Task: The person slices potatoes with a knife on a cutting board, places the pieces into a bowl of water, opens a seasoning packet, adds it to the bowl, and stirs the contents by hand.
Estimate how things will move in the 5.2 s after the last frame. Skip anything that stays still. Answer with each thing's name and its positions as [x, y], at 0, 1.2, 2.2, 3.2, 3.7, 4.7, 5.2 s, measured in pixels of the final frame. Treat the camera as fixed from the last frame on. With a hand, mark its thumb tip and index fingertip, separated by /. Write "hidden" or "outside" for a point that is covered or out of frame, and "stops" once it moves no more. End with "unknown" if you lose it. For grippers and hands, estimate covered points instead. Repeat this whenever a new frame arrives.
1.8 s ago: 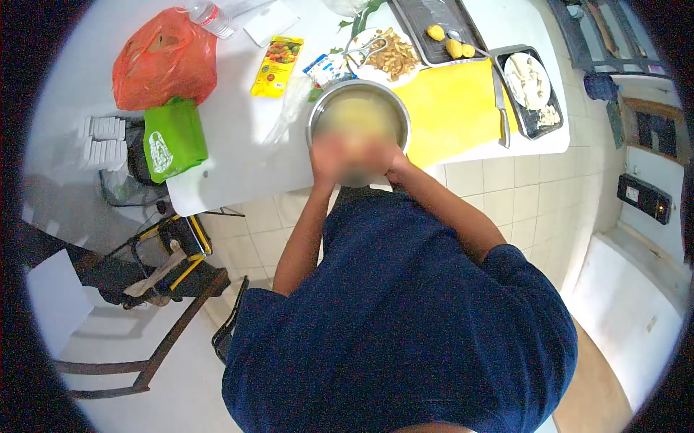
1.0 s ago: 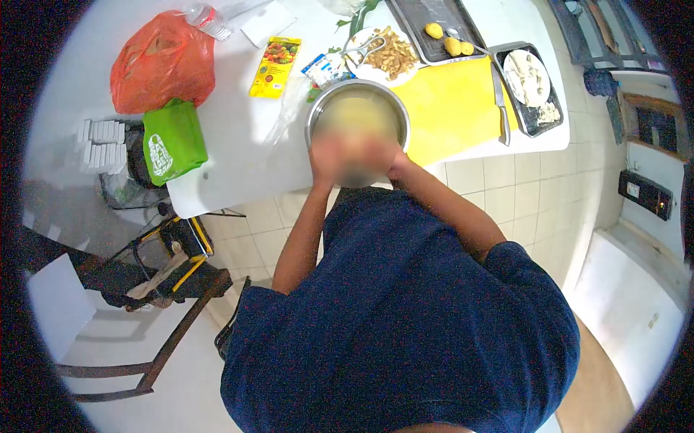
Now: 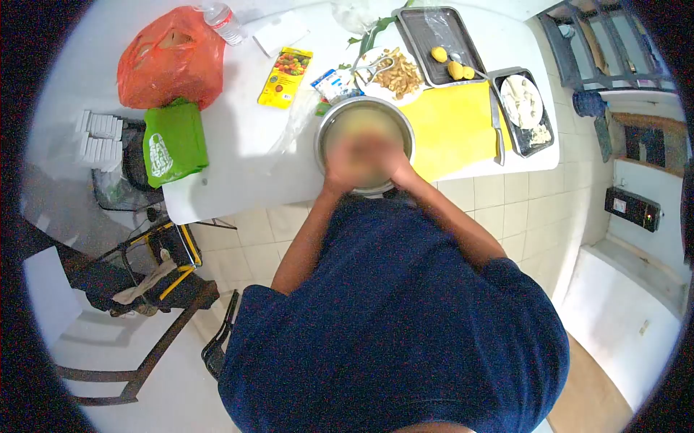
small red seasoning packet: [365, 148] [304, 141] stops
bunch of cut potato strips: hidden [357, 133] [353, 142] [361, 133] [366, 138] [357, 148] [353, 150]
left hand: [367, 153]/[363, 140] [318, 155]/[313, 148] stops
right hand: [370, 152]/[366, 140] [353, 152]/[349, 145] [366, 159]/[355, 148] [342, 168]/[339, 164] [345, 170]/[334, 148] [372, 163]/[366, 150] [347, 156]/[352, 127]

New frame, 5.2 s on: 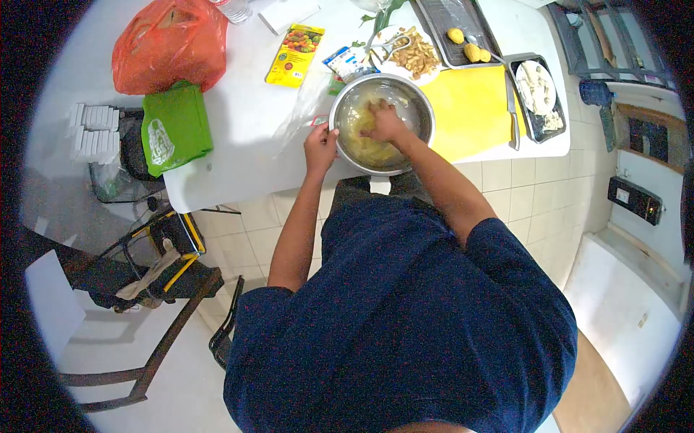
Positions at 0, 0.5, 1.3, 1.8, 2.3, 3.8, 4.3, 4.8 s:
bunch of cut potato strips: [370, 130] [364, 125] [385, 125] [371, 125] [371, 128] [378, 136] [369, 130] [379, 138]
right hand: [363, 136]/[368, 106] [375, 155]/[367, 148] [360, 150]/[349, 127] [389, 154]/[385, 129] [385, 148]/[374, 136] [388, 134]/[377, 123] [375, 162]/[371, 139] [377, 139]/[368, 132]

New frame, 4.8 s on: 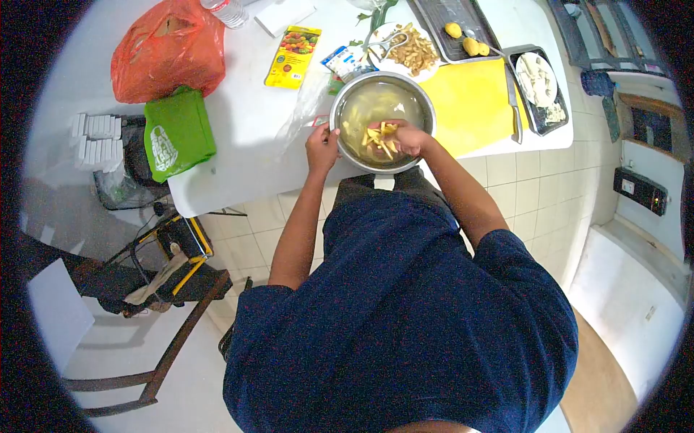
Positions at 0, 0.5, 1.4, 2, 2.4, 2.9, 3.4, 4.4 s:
bunch of cut potato strips: [380, 136] [371, 121] [372, 126] [370, 123] [368, 126] [364, 130] [378, 137] [378, 136]
right hand: [378, 137]/[369, 130] [383, 123]/[380, 107] [385, 137]/[371, 113] [378, 154]/[371, 142] [380, 114]/[384, 92] [365, 148]/[356, 133] [398, 135]/[383, 128] [385, 143]/[374, 126]

